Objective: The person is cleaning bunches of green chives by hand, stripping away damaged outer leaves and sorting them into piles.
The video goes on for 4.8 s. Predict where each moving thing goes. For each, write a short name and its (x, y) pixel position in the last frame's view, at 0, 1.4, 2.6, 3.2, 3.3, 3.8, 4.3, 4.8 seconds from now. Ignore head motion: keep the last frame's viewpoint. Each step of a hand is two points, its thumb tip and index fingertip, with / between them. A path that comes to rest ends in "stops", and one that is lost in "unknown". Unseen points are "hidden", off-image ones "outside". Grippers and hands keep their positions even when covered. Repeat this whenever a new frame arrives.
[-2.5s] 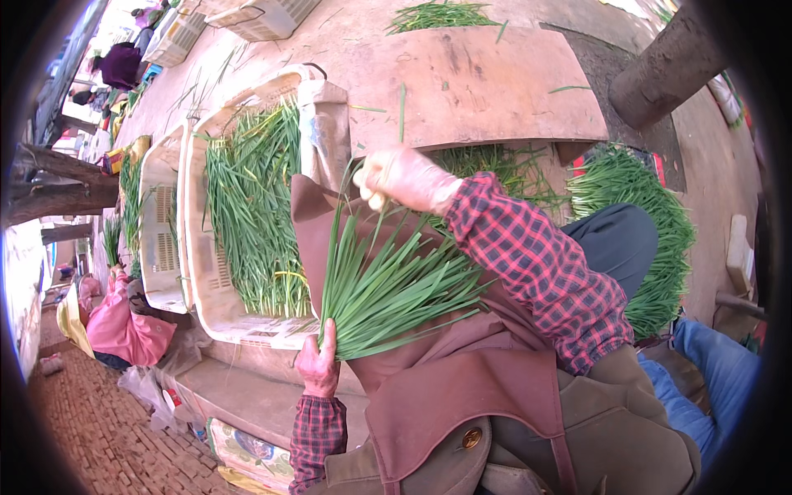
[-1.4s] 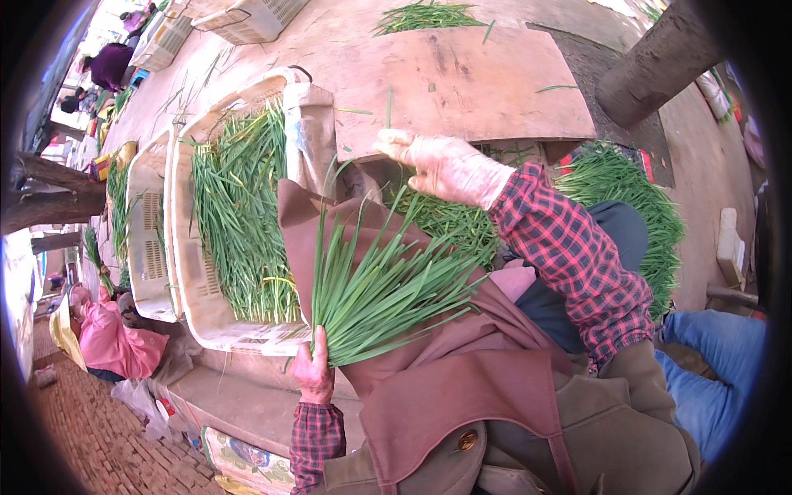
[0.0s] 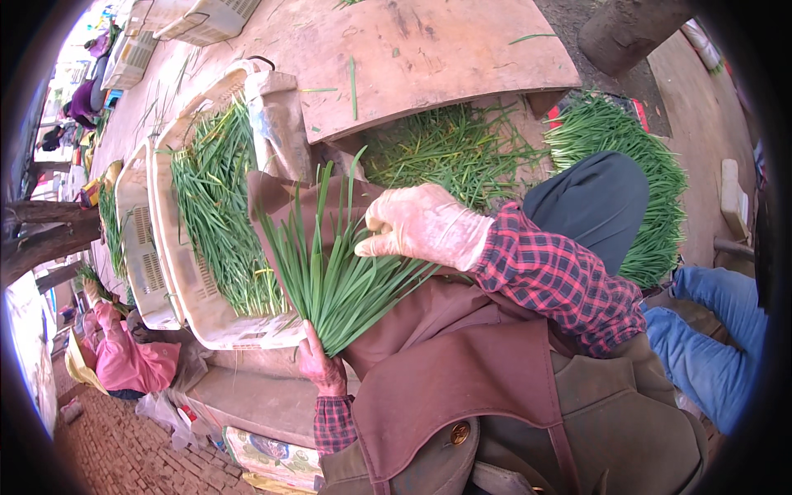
bunch of green chives: (337, 282) (330, 277) (337, 276) (336, 278) (334, 277) (251, 275) (327, 271) (325, 275)
left hand: (328, 336)/(303, 321) (329, 337)/(307, 319) (332, 332)/(302, 321) (328, 333)/(300, 321) (329, 332)/(300, 320) (309, 344)/(299, 337) (350, 356)/(354, 348) (355, 356)/(358, 348)
right hand: (369, 250)/(379, 226) (372, 257)/(382, 269) (426, 295)/(418, 288) (409, 255)/(408, 250) (412, 258)/(412, 254) (460, 183)/(452, 170) (444, 208)/(444, 206) (374, 264)/(347, 249)

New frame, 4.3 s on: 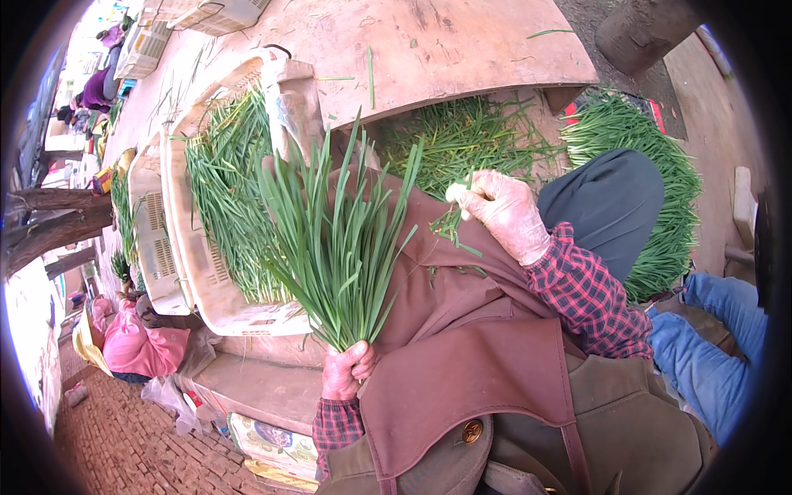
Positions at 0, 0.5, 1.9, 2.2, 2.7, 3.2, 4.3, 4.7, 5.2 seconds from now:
bunch of green chives: (340, 257) (338, 262) (350, 269) (349, 272) (354, 273) (358, 281) (377, 280) (381, 279) (394, 284)
left hand: (360, 344)/(364, 336) (364, 344)/(368, 336) (360, 358)/(359, 344) (360, 360)/(359, 345) (362, 360)/(358, 347) (364, 359)/(359, 349) (363, 363)/(360, 355) stops
right hand: (460, 198)/(461, 196) (389, 251)/(362, 235) (441, 237)/(442, 230) (425, 250)/(435, 251) (444, 218)/(441, 226) (378, 254)/(399, 228) (400, 149)/(404, 146) (389, 171)/(397, 178) (380, 151)/(381, 146)

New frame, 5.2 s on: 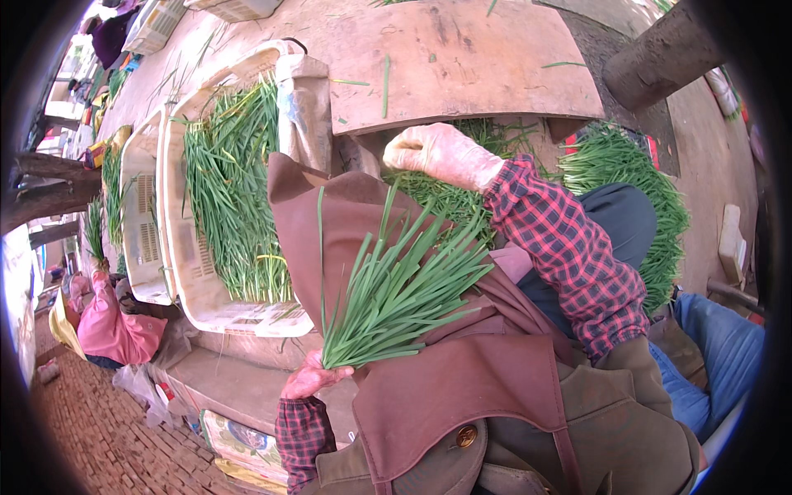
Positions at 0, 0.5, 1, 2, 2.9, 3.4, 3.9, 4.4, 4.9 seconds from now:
bunch of green chives: (386, 295) (385, 296) (372, 280) (341, 244) (336, 252) (374, 128) (675, 168) (678, 243) (632, 233)
left hand: (350, 373)/(352, 364) (353, 369)/(352, 364) (348, 365)/(346, 348) (341, 341)/(347, 333) (333, 353)/(341, 342) (374, 233)/(364, 224) (619, 240)/(621, 142) (458, 177)/(442, 141) (297, 194)/(289, 177)
right hand: (394, 162)/(393, 157) (387, 182)/(397, 187) (456, 134)/(451, 137) (479, 170)/(470, 171) (507, 160)/(507, 182) (429, 218)/(410, 186) (656, 171)/(641, 150) (664, 236)/(661, 230) (605, 220)/(609, 229)

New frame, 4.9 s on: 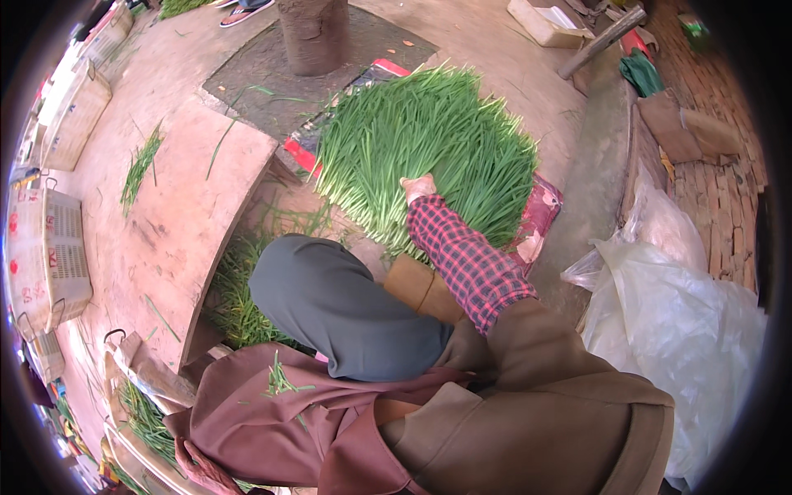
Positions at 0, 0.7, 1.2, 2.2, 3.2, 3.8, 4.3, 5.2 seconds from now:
right hand: (402, 179)/(415, 178) (402, 182)/(410, 183) (399, 183)/(427, 182) (378, 196)/(384, 170) (443, 219)/(446, 210) (445, 213)/(451, 213) (444, 215)/(446, 216) (426, 199)/(424, 187)

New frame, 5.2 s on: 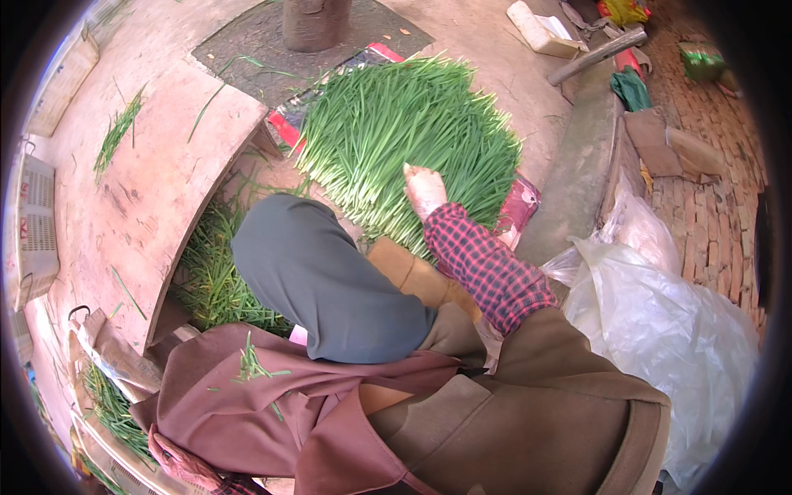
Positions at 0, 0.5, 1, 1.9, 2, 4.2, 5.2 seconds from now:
left hand: (154, 437)/(151, 428) (154, 435)/(152, 427) (154, 429)/(151, 422) (170, 434)/(150, 420) (169, 433)/(149, 419) (149, 426)/(149, 422) (149, 430)/(151, 425)
right hand: (408, 183)/(407, 171) (364, 157)/(353, 153) (354, 165)/(345, 146) (407, 203)/(376, 170) (406, 200)/(378, 171) (322, 149)/(322, 130) (319, 170)/(314, 150)

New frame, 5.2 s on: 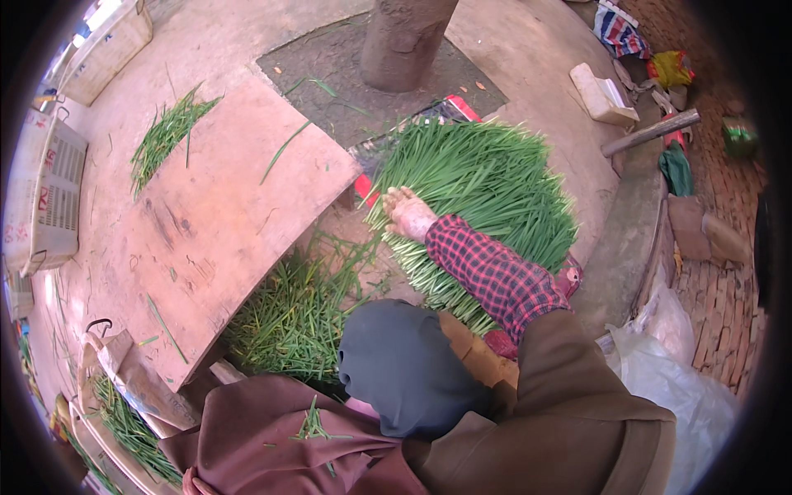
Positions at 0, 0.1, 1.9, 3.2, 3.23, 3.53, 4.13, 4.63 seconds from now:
left hand: (195, 484)/(192, 475) (194, 483)/(190, 474) (203, 487)/(199, 478) (207, 481)/(205, 476) (207, 481)/(204, 476) (206, 484)/(203, 480) (209, 483)/(203, 482) (169, 473)/(164, 466)
right hand: (389, 228)/(384, 204) (381, 248)/(373, 230) (387, 215)/(390, 188) (324, 259)/(335, 241) (324, 259)/(335, 241) (327, 257)/(338, 235) (345, 244)/(355, 229) (361, 232)/(366, 222)

